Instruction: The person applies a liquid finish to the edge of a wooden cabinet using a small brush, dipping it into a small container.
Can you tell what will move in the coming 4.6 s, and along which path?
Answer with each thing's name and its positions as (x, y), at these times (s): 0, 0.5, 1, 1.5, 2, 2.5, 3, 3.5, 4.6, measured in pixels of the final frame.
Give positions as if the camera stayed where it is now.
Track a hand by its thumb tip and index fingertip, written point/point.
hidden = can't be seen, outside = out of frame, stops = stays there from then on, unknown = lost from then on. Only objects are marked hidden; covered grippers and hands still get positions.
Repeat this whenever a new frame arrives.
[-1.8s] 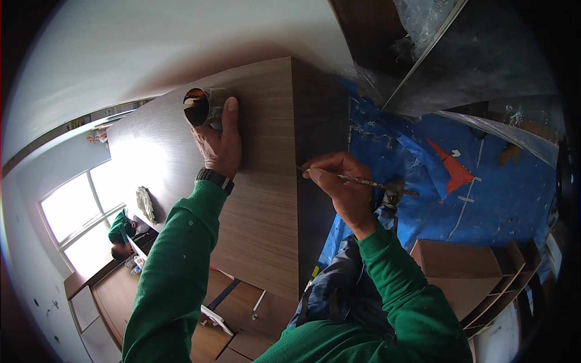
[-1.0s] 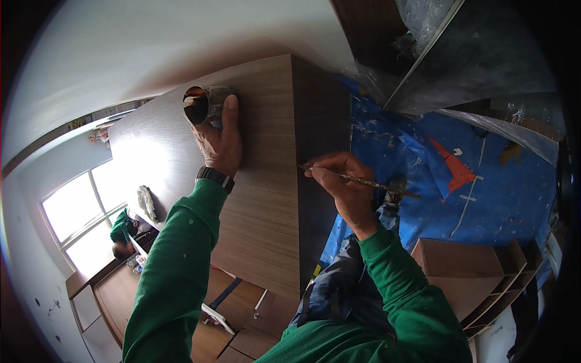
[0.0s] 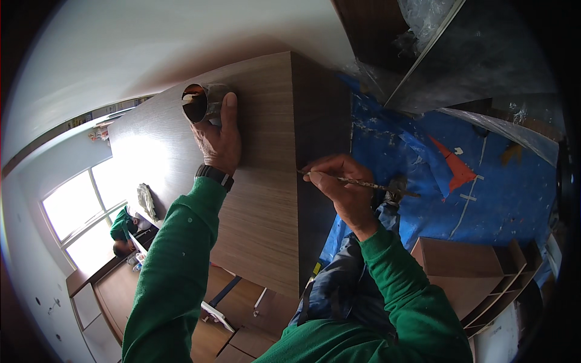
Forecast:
small metal can: (206, 103) (206, 103) (206, 102) (205, 102) (205, 103) (205, 102) (205, 102) (204, 104) (226, 139)
thin paintbrush: (360, 183) (359, 181) (359, 183) (358, 183) (358, 187) (359, 188) (359, 190) (366, 189) (397, 315)
left hand: (231, 95)/(212, 91) (230, 96)/(212, 92) (231, 94)/(212, 92) (229, 95)/(212, 92) (229, 95)/(208, 91) (231, 95)/(211, 91) (230, 94)/(211, 92) (228, 97)/(210, 90) (253, 149)/(236, 126)
right hand: (315, 178)/(315, 174) (317, 173)/(317, 170) (316, 177)/(316, 175) (317, 174)/(317, 170) (315, 180)/(313, 175) (315, 182)/(315, 179) (316, 185)/(315, 181) (327, 180)/(327, 176) (371, 306)/(379, 299)

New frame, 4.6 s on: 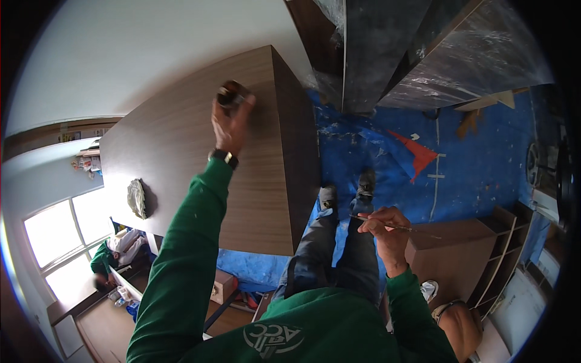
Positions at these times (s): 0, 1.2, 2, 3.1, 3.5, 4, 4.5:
small metal can: (232, 95) (305, 237) (242, 117) (228, 94) stops
thin paintbrush: (395, 227) (367, 286) (378, 228) (325, 131) stops
left hand: (251, 98)/(238, 90) (307, 241)/(309, 223) (261, 121)/(239, 111) (251, 93)/(231, 90) stops
right hand: (367, 223)/(371, 216) (326, 265)/(331, 260) (356, 220)/(355, 208) (293, 123)/(295, 121) stops

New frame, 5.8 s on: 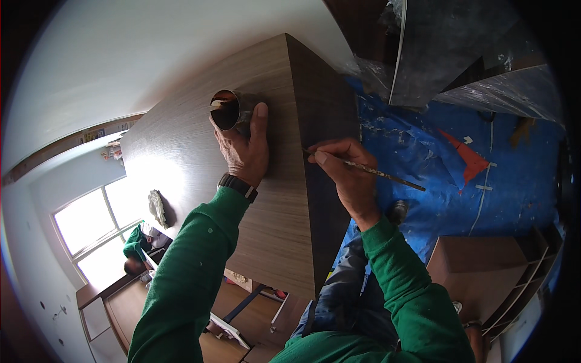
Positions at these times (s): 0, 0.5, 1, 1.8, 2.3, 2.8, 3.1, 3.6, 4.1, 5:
thin paintbrush: (365, 168) (365, 170) (365, 168) (365, 172) (365, 174) (365, 179) (366, 182) stops
right hand: (320, 156)/(320, 152) (320, 158)/(319, 154) (321, 154)/(321, 150) (319, 161)/(318, 157) (319, 164)/(321, 161) (318, 172)/(320, 167) (320, 175)/(318, 171) stops

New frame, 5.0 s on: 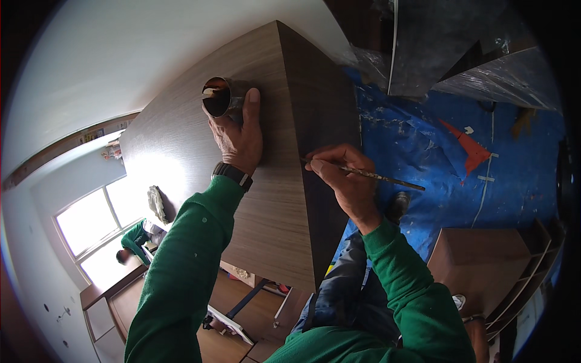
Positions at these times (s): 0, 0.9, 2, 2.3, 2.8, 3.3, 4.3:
thin paintbrush: (363, 172) (365, 182) (365, 189) (364, 190) (364, 196) (363, 193) (364, 199)
right hand: (316, 165)/(317, 161) (318, 176)/(318, 172) (320, 183)/(320, 180) (319, 184)/(319, 181) (317, 191)/(317, 187) (319, 185)/(319, 183) (318, 193)/(318, 190)

